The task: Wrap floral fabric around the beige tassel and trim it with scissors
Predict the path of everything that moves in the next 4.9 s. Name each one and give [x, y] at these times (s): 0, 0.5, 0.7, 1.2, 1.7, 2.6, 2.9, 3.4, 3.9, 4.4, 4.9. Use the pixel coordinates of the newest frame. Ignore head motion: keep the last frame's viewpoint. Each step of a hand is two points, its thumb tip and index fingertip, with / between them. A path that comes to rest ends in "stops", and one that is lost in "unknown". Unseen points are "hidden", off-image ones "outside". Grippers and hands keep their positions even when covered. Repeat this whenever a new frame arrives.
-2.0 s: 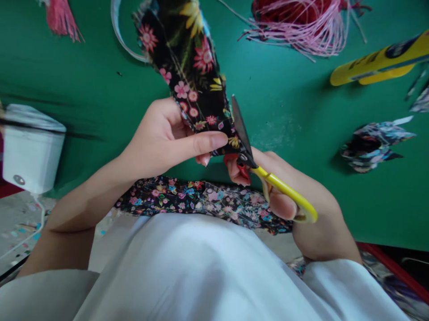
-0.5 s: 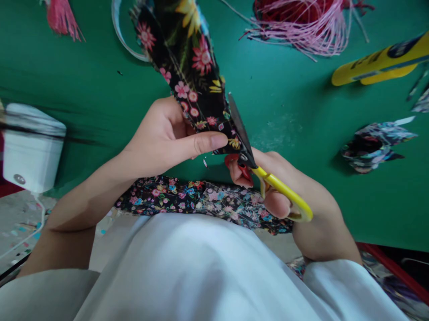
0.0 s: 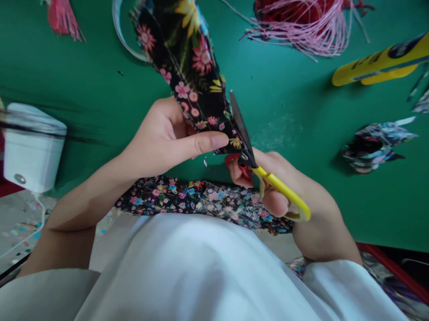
folded black floral fabric piece: [190, 76] [190, 76] [190, 77] [191, 79] [191, 81] [191, 82] [196, 91] [200, 96] [200, 96] [199, 93] [198, 91]
left hand: [239, 141]/[225, 144] [240, 139]/[226, 138] [240, 141]/[227, 139] [238, 142]/[227, 141] [240, 141]/[228, 142] [215, 111]/[198, 133] [218, 124]/[205, 136] [218, 123]/[207, 141] [219, 132]/[211, 140] [224, 137]/[208, 140] [221, 129]/[206, 144]
right hand: [283, 216]/[246, 180] [279, 214]/[245, 180] [282, 215]/[246, 180] [279, 215]/[244, 182] [268, 211]/[243, 183] [285, 208]/[247, 182] [289, 207]/[243, 179] [292, 208]/[240, 176] [285, 208]/[241, 178] [275, 205]/[241, 177] [272, 204]/[242, 178]

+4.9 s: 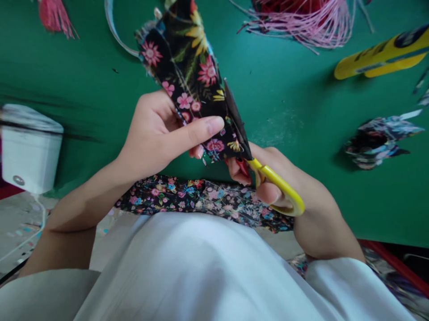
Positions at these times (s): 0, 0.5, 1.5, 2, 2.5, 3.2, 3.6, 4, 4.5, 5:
folded black floral fabric piece: [194, 86] [195, 86] [194, 88] [192, 93] [198, 99] stops
left hand: [218, 126]/[203, 142] [225, 130]/[193, 140] [220, 123]/[195, 128] [207, 110]/[200, 110] [225, 110]/[210, 114] [214, 118]/[192, 134] [211, 117]/[189, 135] [213, 113]/[189, 137] [216, 114]/[206, 119] [221, 105]/[208, 119]
right hand: [271, 203]/[241, 176] [267, 199]/[241, 175] [266, 200]/[243, 176] [283, 204]/[243, 177] [284, 204]/[243, 176] [273, 202]/[242, 175] [268, 202]/[242, 177] [265, 202]/[241, 178] [258, 200]/[241, 177] [259, 198]/[240, 179]

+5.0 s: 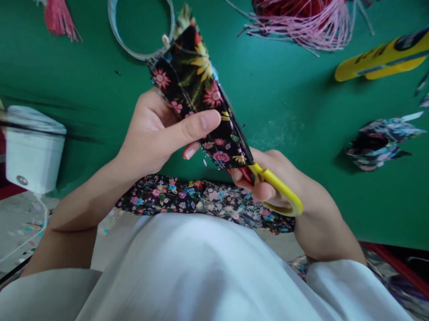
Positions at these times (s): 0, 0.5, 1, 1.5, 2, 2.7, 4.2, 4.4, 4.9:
folded black floral fabric piece: [198, 100] [201, 102] [208, 112] [208, 112] [208, 112] [209, 112] [197, 99] stops
left hand: [221, 108]/[209, 121] [219, 106]/[213, 119] [226, 126]/[210, 140] [224, 126]/[210, 139] [222, 124]/[212, 141] [228, 130]/[210, 142] [218, 120]/[207, 120] [214, 117]/[205, 116] [218, 115]/[196, 124]
right hand: [259, 199]/[241, 180] [293, 204]/[244, 183] [283, 200]/[238, 178] [269, 199]/[236, 176] [262, 201]/[237, 177] [259, 196]/[239, 176] [285, 206]/[236, 178] [276, 206]/[234, 179] [260, 198]/[233, 176]

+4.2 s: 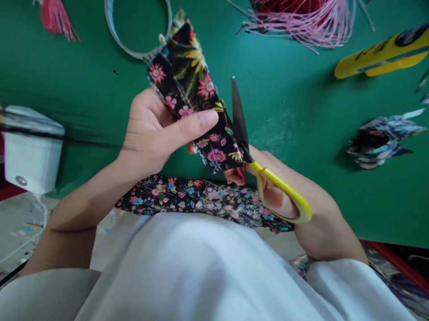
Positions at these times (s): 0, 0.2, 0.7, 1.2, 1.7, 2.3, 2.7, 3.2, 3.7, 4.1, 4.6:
folded black floral fabric piece: [194, 96] [193, 97] [193, 98] [191, 97] [193, 95] [193, 94] [194, 94] [185, 87] [178, 66] stops
scissors with yellow and red handles: [253, 165] [252, 165] [249, 163] [248, 161] [249, 162] [250, 163] [249, 163] [253, 146] [260, 155] [260, 158] [260, 161]
left hand: [216, 118]/[204, 118] [212, 115]/[203, 114] [216, 113]/[194, 123] [217, 110]/[191, 128] [220, 111]/[200, 121] [218, 112]/[190, 124] [217, 113]/[191, 126] [209, 87]/[208, 88] [206, 102]/[202, 76] [201, 102]/[198, 72] [201, 103]/[199, 74]
right hand: [284, 204]/[235, 177] [275, 204]/[234, 178] [258, 196]/[232, 175] [255, 194]/[236, 176] [258, 196]/[239, 176] [256, 196]/[239, 176] [255, 196]/[239, 177] [265, 175]/[241, 165] [288, 199]/[246, 172] [288, 199]/[240, 174] [279, 199]/[246, 174]

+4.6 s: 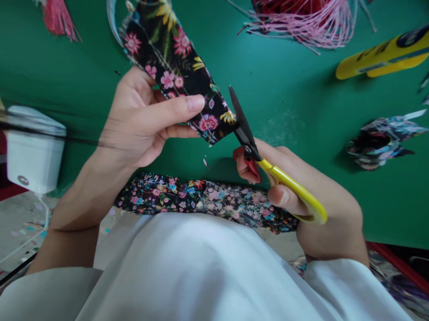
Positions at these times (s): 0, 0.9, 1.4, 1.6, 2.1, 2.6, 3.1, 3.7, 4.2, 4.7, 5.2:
folded black floral fabric piece: [178, 68] [178, 67] [176, 65] [177, 67] [179, 68] [174, 65] [174, 63] [174, 64] [175, 65] [171, 57] [183, 72]
scissors with yellow and red handles: [261, 161] [260, 162] [259, 162] [259, 162] [259, 162] [258, 162] [259, 162] [258, 161] [258, 162] [262, 150] [259, 156]
left hand: [202, 104]/[201, 75] [203, 107]/[201, 82] [201, 106]/[198, 80] [201, 107]/[198, 82] [202, 110]/[204, 84] [203, 101]/[190, 77] [202, 98]/[192, 72] [206, 99]/[197, 74] [205, 98]/[199, 74] [189, 84]/[193, 62] [203, 113]/[213, 68]
right hand: [280, 200]/[247, 175] [278, 201]/[251, 174] [269, 199]/[250, 175] [273, 203]/[252, 176] [294, 208]/[248, 174] [282, 206]/[246, 174] [275, 204]/[245, 172] [265, 200]/[247, 175] [266, 197]/[249, 174] [287, 195]/[248, 168] unknown

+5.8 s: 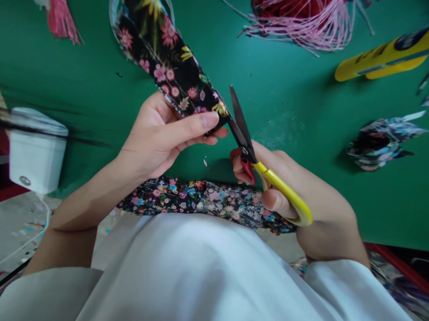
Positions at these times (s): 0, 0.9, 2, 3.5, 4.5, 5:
folded black floral fabric piece: [172, 62] [167, 61] [166, 58] [164, 57] [168, 61] [173, 64]
left hand: [218, 116]/[217, 115] [216, 116]/[213, 117] [219, 116]/[213, 119] [220, 112]/[210, 117] [229, 112]/[214, 116] [228, 122]/[226, 117]
right hand: [265, 206]/[241, 174] [251, 199]/[242, 175] [264, 199]/[245, 180] [252, 194]/[244, 177] [263, 199]/[241, 177] [257, 200]/[241, 176]

